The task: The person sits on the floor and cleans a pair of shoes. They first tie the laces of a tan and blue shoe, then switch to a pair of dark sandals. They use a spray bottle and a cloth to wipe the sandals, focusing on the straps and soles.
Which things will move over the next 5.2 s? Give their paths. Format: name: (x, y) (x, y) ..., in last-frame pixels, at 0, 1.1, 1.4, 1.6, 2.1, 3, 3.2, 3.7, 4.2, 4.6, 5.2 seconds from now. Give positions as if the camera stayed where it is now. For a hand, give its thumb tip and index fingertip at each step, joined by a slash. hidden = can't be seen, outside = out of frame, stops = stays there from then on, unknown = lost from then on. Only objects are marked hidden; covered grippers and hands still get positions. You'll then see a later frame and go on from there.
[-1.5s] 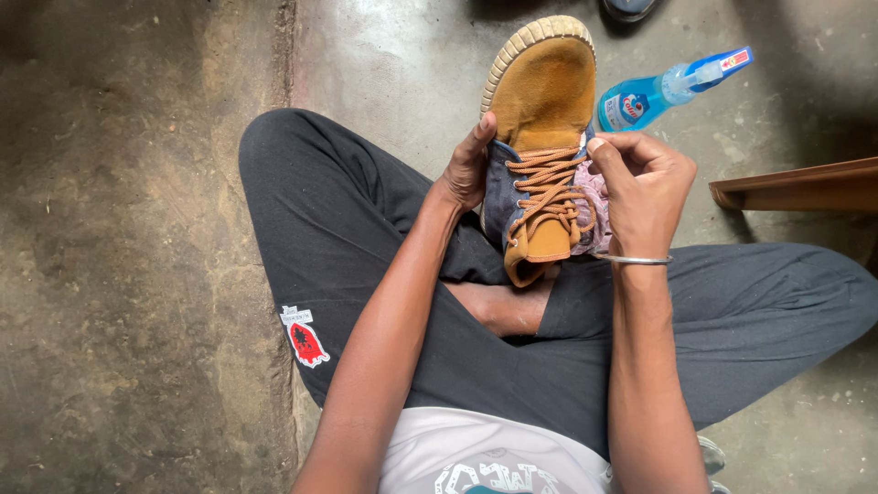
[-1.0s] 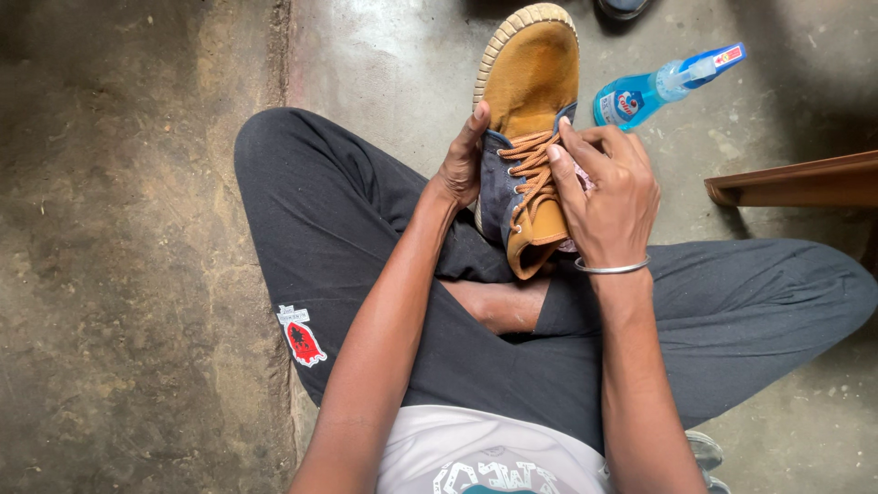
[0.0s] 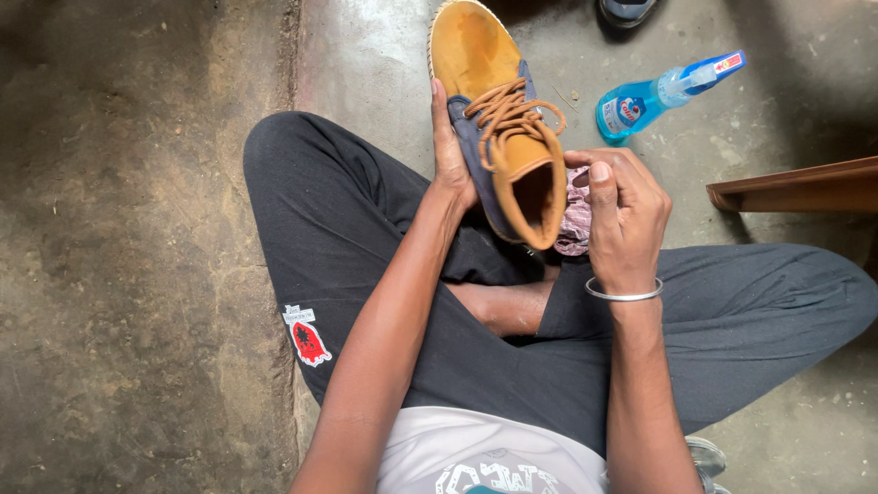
tan and blue lace-up shoe: (498, 123) (511, 128) (505, 128) (501, 121) (507, 119) outside outside outside outside stops
left hand: (428, 85)/(507, 78) (441, 91)/(515, 83) (424, 91)/(502, 79) (425, 84)/(509, 76) (439, 63)/(515, 70) outside outside outside (540, 30)/(615, 38) (513, 119)/(561, 91) (532, 124)/(542, 141)
right hand: (595, 158)/(575, 156) (582, 171)/(556, 194) (575, 173)/(554, 181) (531, 219)/(541, 205) (526, 215)/(533, 184) outside outside outside (533, 141)/(514, 55) (590, 138)/(565, 54) (607, 103)/(600, 114)

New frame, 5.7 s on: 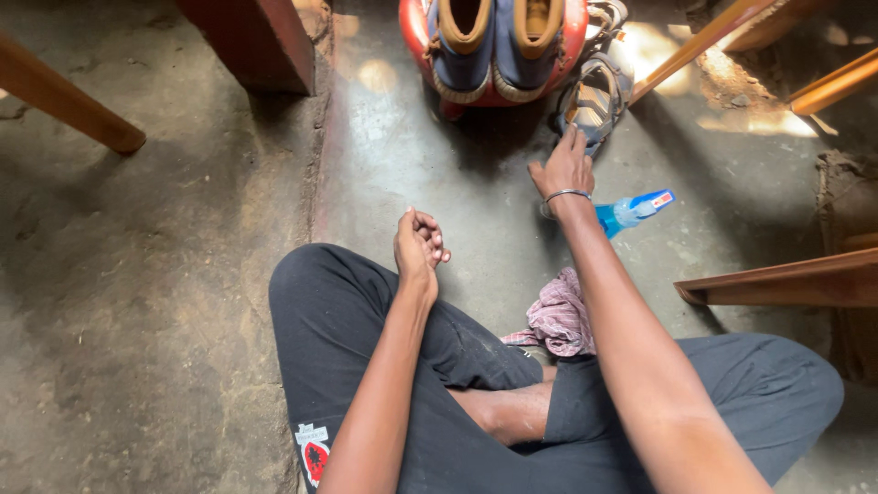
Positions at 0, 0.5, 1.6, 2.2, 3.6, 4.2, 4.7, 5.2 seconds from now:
dark strapped sandal: (593, 104) (493, 204) (520, 200) stops
dark strapped sandal: (605, 19) (605, 19) (605, 11) (598, 57) hidden (452, 221) stops
pink checked cloth: (560, 316) (560, 316) (560, 316) (560, 316) (560, 316) (560, 316) (597, 301) (510, 316)
left hand: (409, 208)/(429, 225) (407, 207)/(428, 216) (428, 205)/(440, 217) (427, 206)/(439, 218) (373, 224)/(394, 225) (392, 229)/(386, 222) (463, 253)/(458, 249) (442, 229)/(438, 212)
right hand: (533, 162)/(575, 124) (450, 255)/(467, 246) (599, 69)/(608, 38) (602, 100)/(612, 89) unknown

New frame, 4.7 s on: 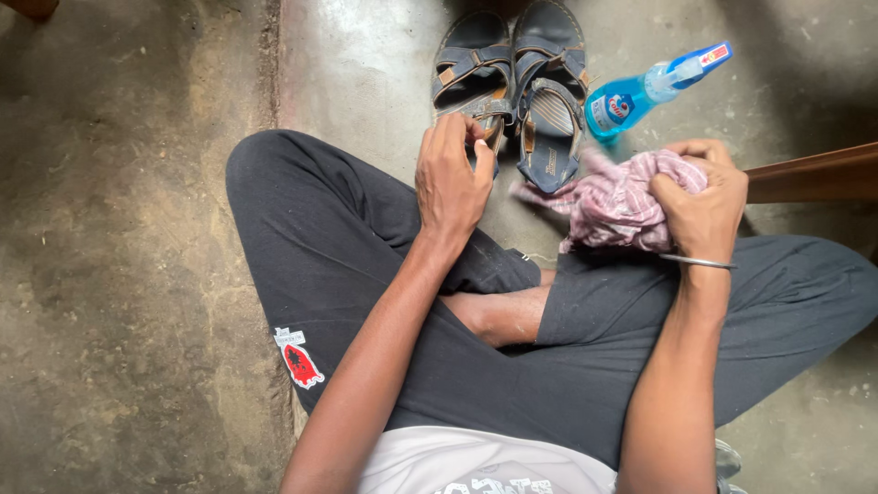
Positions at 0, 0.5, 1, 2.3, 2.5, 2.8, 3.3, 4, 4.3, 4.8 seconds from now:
dark strapped sandal: (472, 80) (472, 80) (450, 109) (448, 105) (450, 106) (449, 106) (453, 108) (455, 110) (451, 112) (439, 113)
pink checked cloth: (624, 202) (539, 223) stops
left hand: (477, 142)/(472, 137) (453, 112)/(449, 91) (491, 140)/(488, 125) (495, 123)/(483, 124) (483, 113)/(476, 115) (477, 109)/(471, 113) (484, 124)/(485, 127) (489, 135)/(490, 126) stops
right hand: (650, 184)/(651, 173) (532, 159)/(539, 146) (517, 131)/(515, 109) (512, 135)/(508, 111) (513, 133)/(508, 111) (508, 134)/(513, 112) (495, 137)/(509, 124) (504, 126)/(514, 129) (524, 112)/(533, 116) (503, 125)/(507, 111)

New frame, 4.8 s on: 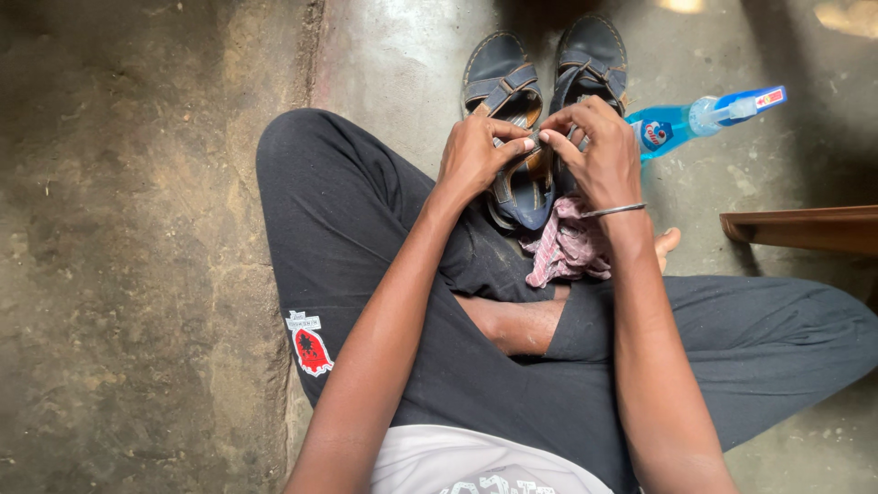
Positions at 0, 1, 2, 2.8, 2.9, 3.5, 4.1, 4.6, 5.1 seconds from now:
left hand: (529, 143)/(525, 133) (530, 142)/(525, 130) (518, 129)/(522, 123) (520, 130)/(522, 127) (520, 130)/(522, 126) (520, 131)/(520, 128) (470, 94)/(479, 94) (449, 90)/(463, 88) (458, 95)/(471, 92)
right hand: (543, 135)/(550, 122) (543, 131)/(552, 129) (591, 134)/(583, 141) (559, 141)/(558, 145) (567, 140)/(563, 145) (538, 143)/(547, 143) (599, 158)/(607, 147) (825, 234)/(830, 217) (720, 214)/(726, 213)

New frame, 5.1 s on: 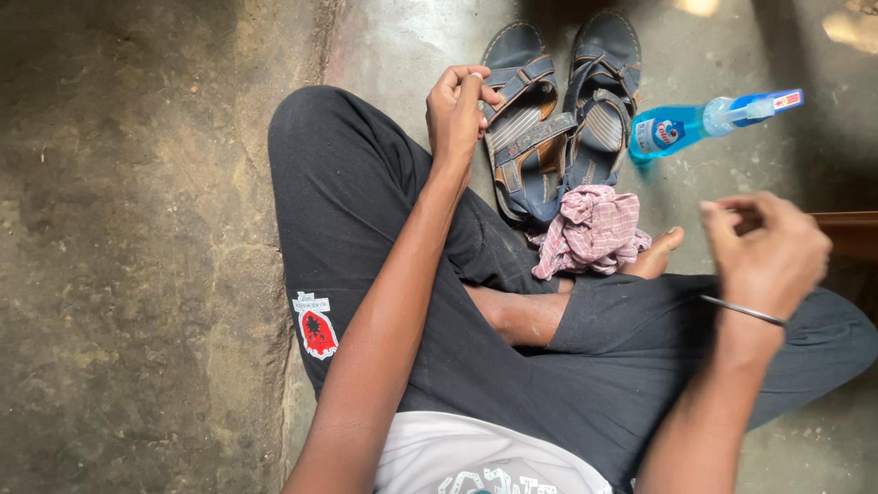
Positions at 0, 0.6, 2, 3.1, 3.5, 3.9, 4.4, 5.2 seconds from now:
left hand: (477, 78)/(490, 75) (502, 88)/(500, 91) (521, 157)/(526, 125) (526, 126)/(518, 143) (544, 143)/(511, 152) (533, 148)/(538, 154) (558, 121)/(575, 97) (560, 134)/(562, 127)
right hand: (727, 215)/(732, 215) (560, 154)/(567, 126) (562, 152)/(573, 132) (553, 164)/(563, 130) (554, 164)/(586, 130) (576, 157)/(609, 132) (555, 159)/(577, 140) (587, 135)/(578, 141)

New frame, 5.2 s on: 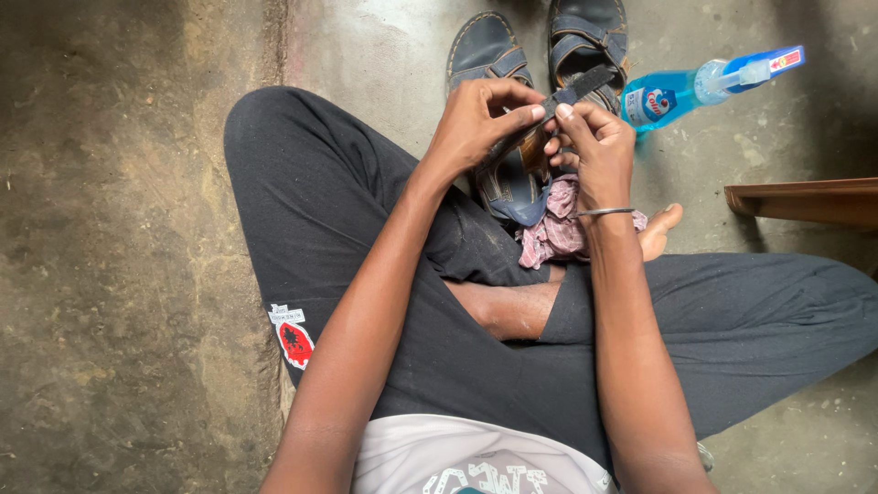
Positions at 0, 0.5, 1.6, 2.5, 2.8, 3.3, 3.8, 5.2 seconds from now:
left hand: (537, 111)/(540, 103) (522, 125)/(532, 109) (522, 126)/(533, 107) (516, 119)/(525, 107) (500, 92)/(512, 89) (505, 105)/(518, 103) (516, 120)/(512, 114) (481, 96)/(483, 91)
right hand: (568, 109)/(559, 116) (578, 108)/(595, 107) (560, 118)/(567, 116) (590, 105)/(589, 120) (564, 127)/(580, 121) (547, 119)/(556, 117) (530, 137)/(535, 131) (562, 113)/(561, 139)

